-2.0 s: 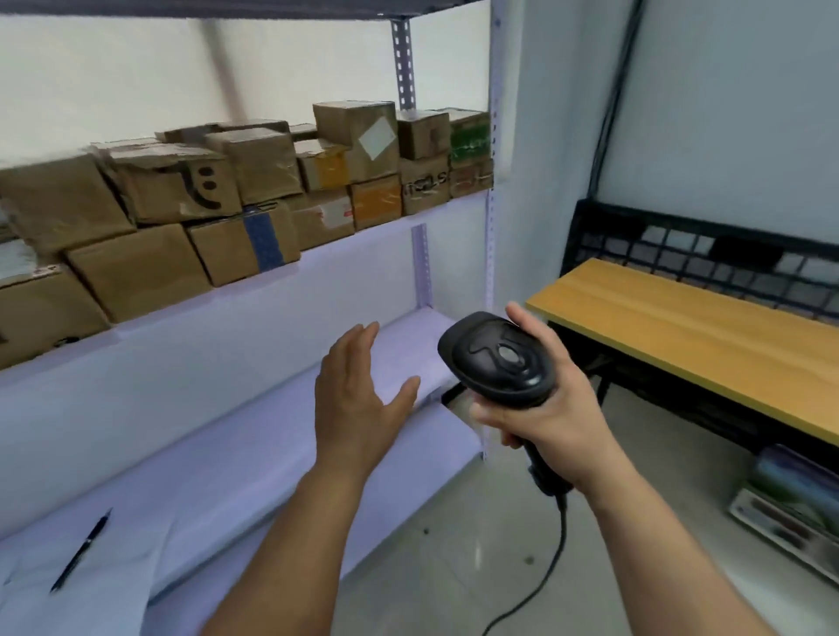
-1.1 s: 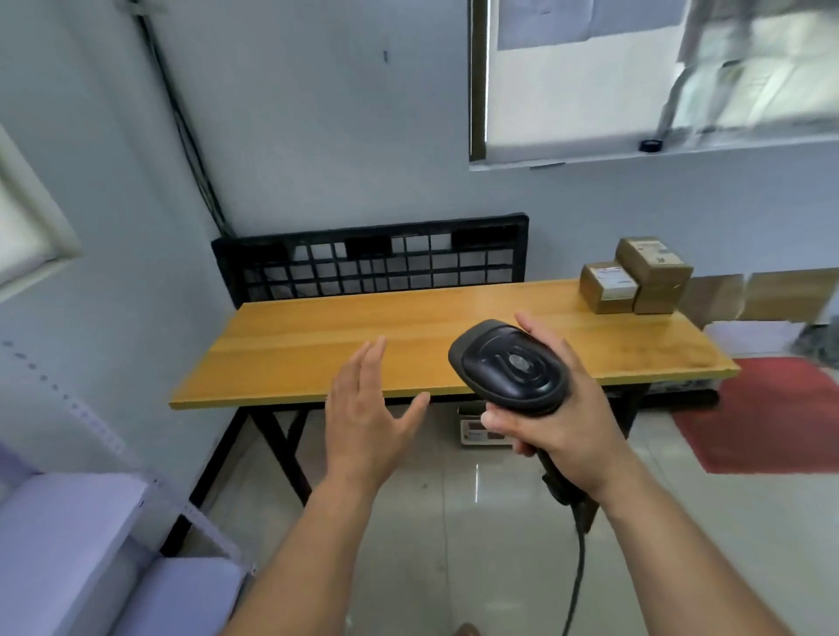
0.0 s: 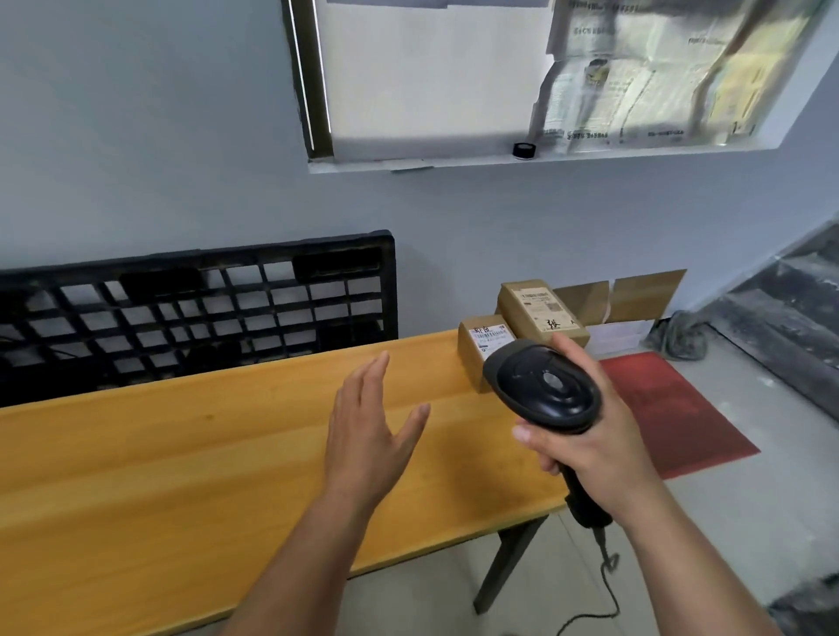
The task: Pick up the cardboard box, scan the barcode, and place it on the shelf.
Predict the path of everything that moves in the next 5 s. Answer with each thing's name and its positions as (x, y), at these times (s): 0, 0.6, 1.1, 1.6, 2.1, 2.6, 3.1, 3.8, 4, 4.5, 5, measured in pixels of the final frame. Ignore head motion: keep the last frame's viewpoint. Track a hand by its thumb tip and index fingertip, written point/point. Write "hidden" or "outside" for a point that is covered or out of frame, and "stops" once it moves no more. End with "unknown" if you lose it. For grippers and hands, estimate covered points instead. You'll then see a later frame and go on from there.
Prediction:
black corded barcode scanner: (552, 401) (582, 294) (559, 301) (553, 306) (543, 305) (455, 353) (388, 533) (368, 596) (343, 615) outside hidden
small cardboard box with white label: (484, 346) (484, 346) (484, 346) (499, 362) (494, 350) (327, 390) (179, 527) (113, 593) outside outside hidden
left hand: (424, 401)/(382, 346) (496, 337)/(461, 308) (495, 356)/(452, 329) (512, 376)/(468, 336) (506, 382)/(460, 325) (369, 445)/(272, 381) (242, 601)/(74, 551) outside outside unknown
right hand: (508, 437)/(551, 332) (562, 321)/(574, 255) (546, 320)/(546, 270) (543, 326)/(538, 278) (524, 331)/(532, 267) (447, 405)/(422, 291) outside/(324, 437) outside/(292, 512) outside/(261, 527) outside unknown

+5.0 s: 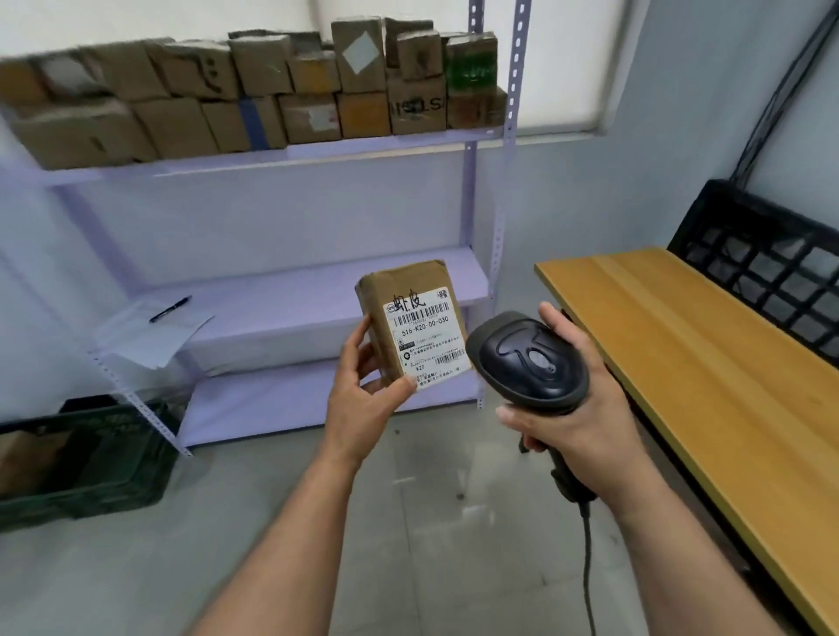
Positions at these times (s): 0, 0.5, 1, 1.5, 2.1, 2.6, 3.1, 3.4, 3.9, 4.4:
black corded barcode scanner: (537, 379) (241, 319) (141, 232) (118, 163) (120, 138) (116, 147) (106, 148) (145, 170) (260, 233) (383, 304)
small cardboard box with white label: (414, 325) (192, 298) (81, 229) (34, 129) (72, 74) (112, 84) (111, 85) (111, 85) (111, 85) hidden
left hand: (412, 380)/(374, 316) (181, 346)/(134, 292) (73, 266)/(14, 219) (22, 157)/outside (18, 54)/(33, 58) (67, 82)/(50, 50) (51, 89)/(13, 55) (115, 160)/(118, 139) (258, 239)/(267, 211) (382, 280)/(402, 243)
right hand: (494, 421)/(536, 310) (216, 368)/(228, 260) (127, 274)/(118, 182) (114, 201)/(91, 114) (114, 170)/(109, 95) (114, 177)/(106, 105) (115, 181)/(86, 103) (149, 203)/(130, 124) (246, 258)/(267, 181) (338, 316)/(431, 246)

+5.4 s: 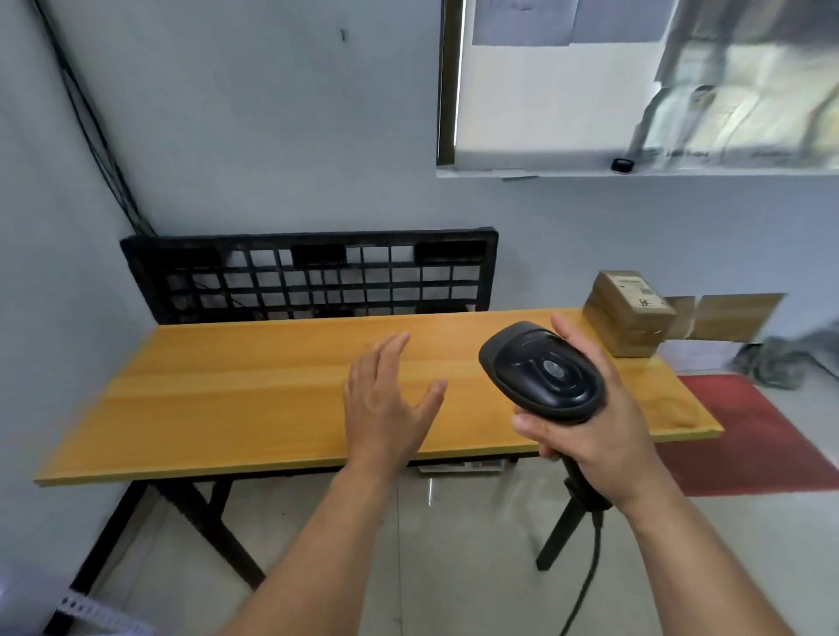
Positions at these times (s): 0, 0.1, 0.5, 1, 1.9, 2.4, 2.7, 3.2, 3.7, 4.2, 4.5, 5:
black corded barcode scanner: (552, 388) (565, 379) (640, 358) (734, 301) (687, 280) (682, 293) (698, 299) (754, 277) (786, 276) (754, 296) (730, 338) (666, 560)
larger taped cardboard box with cream label: (628, 313) (628, 313) (628, 313) (628, 313) (628, 313) (628, 306) (640, 304) (621, 295) (613, 306) (587, 327) (548, 385) outside
left hand: (440, 379)/(405, 334) (460, 371)/(426, 327) (533, 356)/(506, 318) (623, 304)/(592, 278) (639, 295)/(601, 277) (658, 306)/(598, 308) (676, 312)/(611, 297) (671, 315)/(590, 291) (665, 333)/(579, 307) (651, 355)/(543, 340) (629, 409)/(491, 412) outside
right hand: (514, 435)/(550, 314) (527, 420)/(564, 313) (590, 387)/(647, 301) (698, 325)/(737, 257) (666, 298)/(683, 253) (665, 311)/(675, 268) (681, 317)/(691, 271) (747, 298)/(732, 246) (792, 299)/(752, 241) (765, 328)/(717, 258) (738, 387)/(694, 288) outside/(607, 470)

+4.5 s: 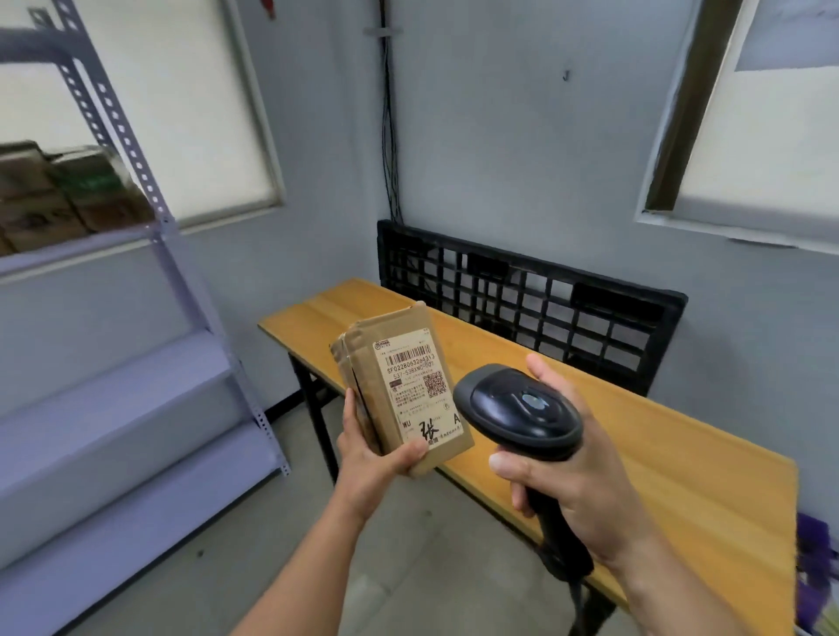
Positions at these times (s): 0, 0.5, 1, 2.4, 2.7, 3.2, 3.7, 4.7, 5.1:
black corded barcode scanner: (528, 429) (217, 442) outside outside outside outside outside outside outside
larger taped cardboard box with cream label: (402, 389) (141, 417) outside outside outside outside outside outside outside
left hand: (434, 447)/(355, 382) (108, 482)/(98, 431) outside outside outside outside outside outside outside
right hand: (487, 473)/(523, 357) (181, 494)/(218, 362) outside outside outside outside outside outside outside

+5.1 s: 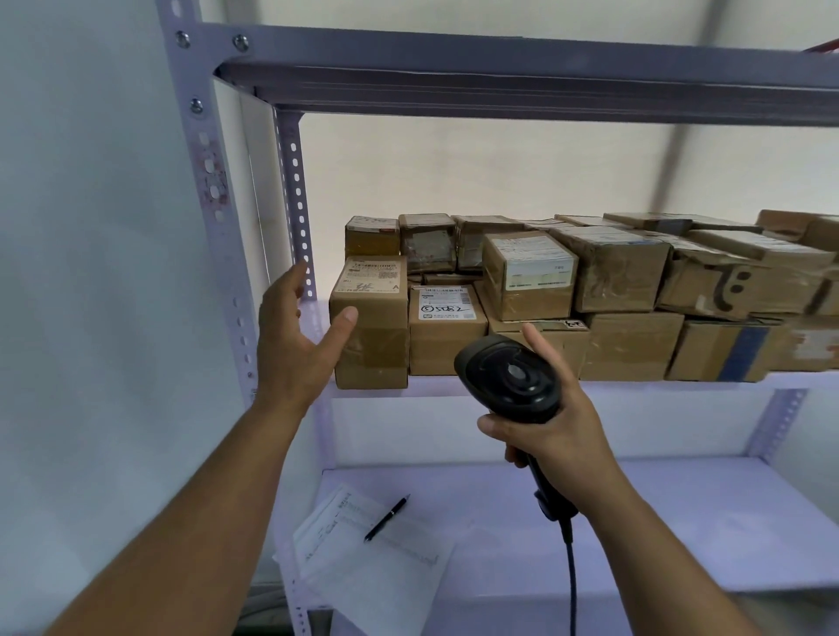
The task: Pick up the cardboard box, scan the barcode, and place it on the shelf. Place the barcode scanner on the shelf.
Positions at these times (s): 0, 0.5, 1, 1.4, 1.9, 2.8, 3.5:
black corded barcode scanner: (516, 393) (543, 401) (597, 432) (613, 431) (682, 481) (599, 526) (579, 519)
left hand: (350, 308)/(303, 265) (505, 442)/(500, 420) (592, 509)/(587, 452) (618, 501)/(603, 433) (697, 547)/(677, 486) (607, 555)/(589, 526) (582, 528)/(563, 510)
right hand: (479, 429)/(521, 323) (498, 410)/(566, 332) (551, 429)/(645, 371) (634, 473)/(636, 431) (717, 549)/(698, 505) (622, 565)/(613, 539) (593, 534)/(586, 520)

